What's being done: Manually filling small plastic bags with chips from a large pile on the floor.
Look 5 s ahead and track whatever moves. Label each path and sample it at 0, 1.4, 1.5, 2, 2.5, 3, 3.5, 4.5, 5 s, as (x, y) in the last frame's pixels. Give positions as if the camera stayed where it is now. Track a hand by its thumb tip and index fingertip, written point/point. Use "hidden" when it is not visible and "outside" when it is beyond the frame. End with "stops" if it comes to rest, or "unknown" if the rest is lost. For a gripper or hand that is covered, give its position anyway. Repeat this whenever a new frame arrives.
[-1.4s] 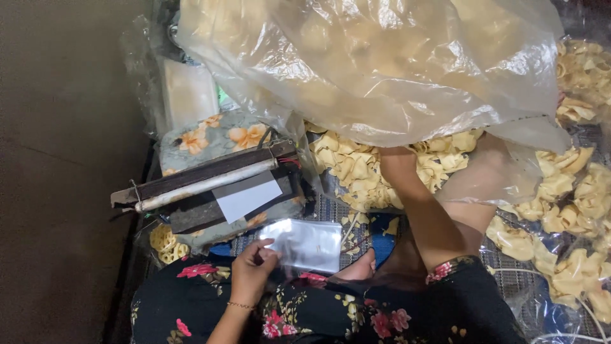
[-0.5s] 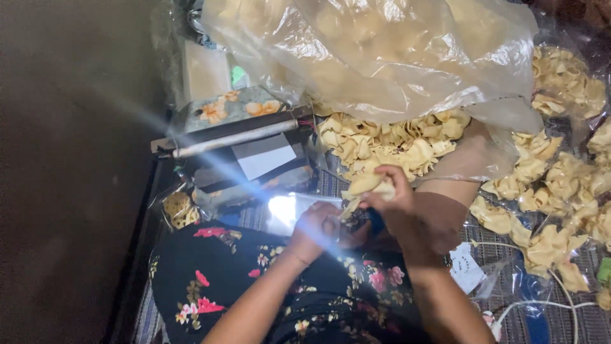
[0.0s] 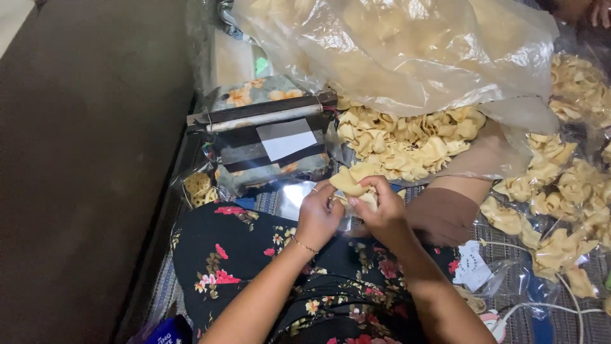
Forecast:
small clear plastic bag: (347, 216) (325, 209) (327, 204) (326, 194) (340, 196) (353, 204) (346, 203) (334, 261) (325, 266)
handful of yellow chips: (354, 184) (325, 209) (323, 202) (328, 191) (340, 192) hidden hidden hidden hidden
handful of yellow chips: hidden hidden (380, 142) (383, 133) (382, 165) (361, 189) (349, 190) (337, 254) (327, 259)
left hand: (335, 204)/(341, 189) (311, 211)/(321, 194) (313, 210)/(322, 195) (312, 203)/(322, 185) (332, 201)/(338, 182) (345, 207)/(347, 178) (337, 204)/(339, 173) (332, 268)/(333, 250) (329, 277)/(333, 255)
right hand: (348, 202)/(359, 186) (368, 167)/(367, 160) (371, 154)/(377, 133) (377, 137)/(382, 127) (386, 146)/(387, 133) (358, 180)/(362, 157) (343, 212)/(339, 174) (368, 227)/(363, 220) (367, 223)/(372, 201)

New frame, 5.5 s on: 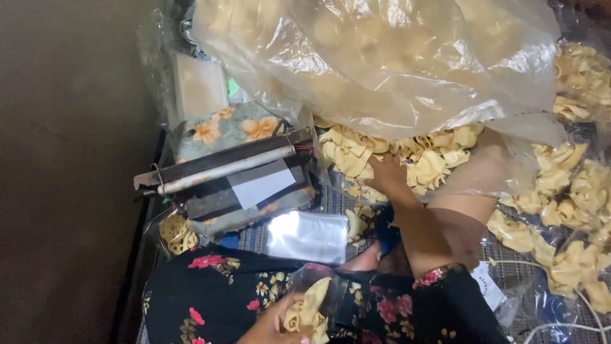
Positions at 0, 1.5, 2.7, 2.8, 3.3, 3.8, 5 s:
small clear plastic bag: (311, 308) (338, 275) (337, 327) (332, 321) (321, 322) outside (302, 309)
handful of yellow chips: hidden (351, 279) (340, 320) (334, 307) (326, 299) outside (301, 305)
left hand: (306, 338)/(312, 301) (335, 302)/(325, 253) outside/(325, 292) outside/(323, 289) (327, 311)/(321, 272) outside/(323, 341) (308, 333)/(298, 282)
right hand: (366, 182)/(371, 160) (373, 286)/(353, 257) (358, 309)/(366, 300) (356, 313)/(358, 299) (333, 289)/(332, 285) (371, 222)/(367, 214) (375, 192)/(367, 172)

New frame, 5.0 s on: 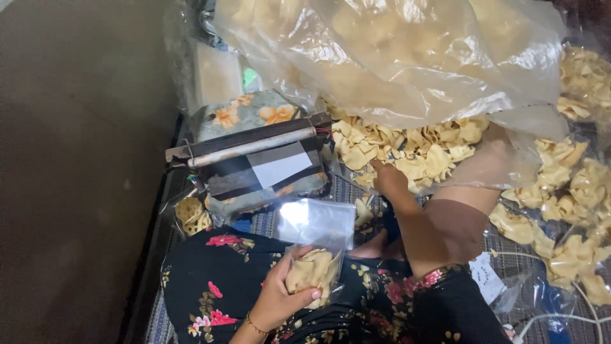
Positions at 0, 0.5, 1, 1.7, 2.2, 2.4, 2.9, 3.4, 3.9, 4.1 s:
small clear plastic bag: (313, 274) (305, 268) (312, 248) (309, 252) (301, 283) (301, 288) (285, 221) (272, 197) (271, 201) (278, 231)
few yellow chips: hidden (368, 169) (320, 241) hidden hidden hidden hidden hidden hidden hidden
left hand: (319, 295)/(310, 251) (312, 287)/(300, 245) (322, 262)/(305, 222) (290, 245)/(293, 242) (270, 259)/(277, 251) (273, 269)/(275, 254) (248, 206)/(251, 208) (229, 166)/(232, 166) (228, 173)/(231, 172) (256, 211)/(258, 211)
right hand: (381, 180)/(374, 162) (370, 169)/(366, 165) (343, 232)/(321, 226) (343, 228)/(341, 230) (346, 268)/(349, 262) (339, 279)/(343, 268) (310, 183)/(308, 179) (294, 148)/(293, 146) (297, 154)/(296, 151) (303, 189)/(300, 177)

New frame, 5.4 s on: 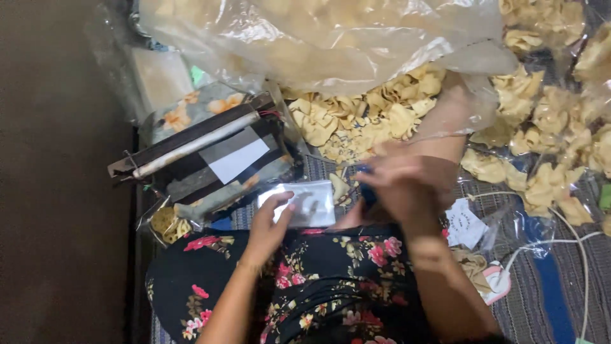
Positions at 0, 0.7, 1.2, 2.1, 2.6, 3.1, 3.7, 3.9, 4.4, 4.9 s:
small clear plastic bag: hidden hidden (300, 208) (290, 223) (309, 216) (347, 218) (347, 216) (341, 212) (344, 215) (336, 208)
handful of yellow chips: hidden hidden hidden (351, 126) (373, 136) (349, 187) (367, 187) (363, 187) (360, 191) (338, 184)
left hand: (291, 207)/(290, 196) (282, 217)/(274, 197) (276, 218)/(265, 201) (273, 222)/(281, 204) (302, 205)/(310, 198) (333, 207)/(343, 201) (330, 207)/(338, 200) (329, 210)/(337, 194) (336, 214)/(340, 189) (332, 208)/(333, 171)
right hand: (350, 181)/(377, 155) (331, 192)/(334, 180) (369, 148)/(393, 110) (345, 133)/(354, 112) (374, 130)/(378, 105) (360, 211)/(335, 207) (363, 200)/(360, 197) (358, 209)/(351, 202) (365, 212)/(358, 187) (348, 212)/(349, 146)

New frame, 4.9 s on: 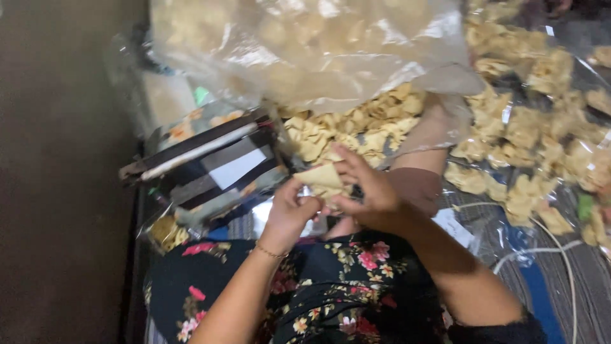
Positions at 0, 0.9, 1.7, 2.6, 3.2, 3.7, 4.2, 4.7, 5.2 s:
small clear plastic bag: (323, 205) (317, 201) (334, 268) (342, 268) (333, 275) (333, 285) (320, 272) (306, 274) (304, 257)
handful of yellow chips: (323, 180) (314, 178) (336, 218) (348, 244) (334, 272) (334, 286) (320, 271) (305, 276) (304, 258)
left hand: (319, 204)/(319, 171) (309, 199)/(308, 166) (338, 267)/(336, 252) (331, 296)/(335, 275) (324, 260)/(330, 245) (324, 259)/(328, 237) (325, 279)/(326, 244) (314, 282)/(310, 257) (304, 262)/(299, 243)
right hand: (332, 205)/(332, 145) (324, 199)/(318, 155) (333, 225)/(326, 182) (352, 221)/(348, 211) (345, 250)/(341, 246) (345, 247)/(349, 252) (332, 246)/(335, 245) (358, 156)/(373, 138) (348, 151)/(345, 136)

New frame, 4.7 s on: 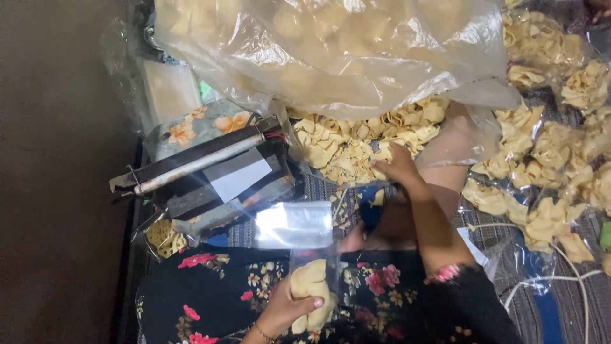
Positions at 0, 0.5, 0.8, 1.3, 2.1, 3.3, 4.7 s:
small clear plastic bag: (312, 291) (311, 271) (313, 256) (312, 234) (307, 261) (296, 270) (241, 215)
handful of yellow chips: (311, 294) (311, 274) (312, 257) hidden hidden hidden hidden
few yellow chips: hidden (362, 147) (363, 143) (335, 213) (310, 233) hidden hidden
left hand: (321, 303)/(317, 273) (311, 280)/(306, 257) (311, 263)/(306, 236) (316, 254)/(300, 206) (308, 238)/(309, 208) (246, 248)/(251, 242) (191, 187)/(194, 186)
right hand: (374, 163)/(391, 145) (363, 157)/(361, 140) (366, 150)/(365, 143) (358, 218)/(349, 219) (328, 230)/(332, 227) (337, 229)/(339, 225) (252, 159)/(252, 158)

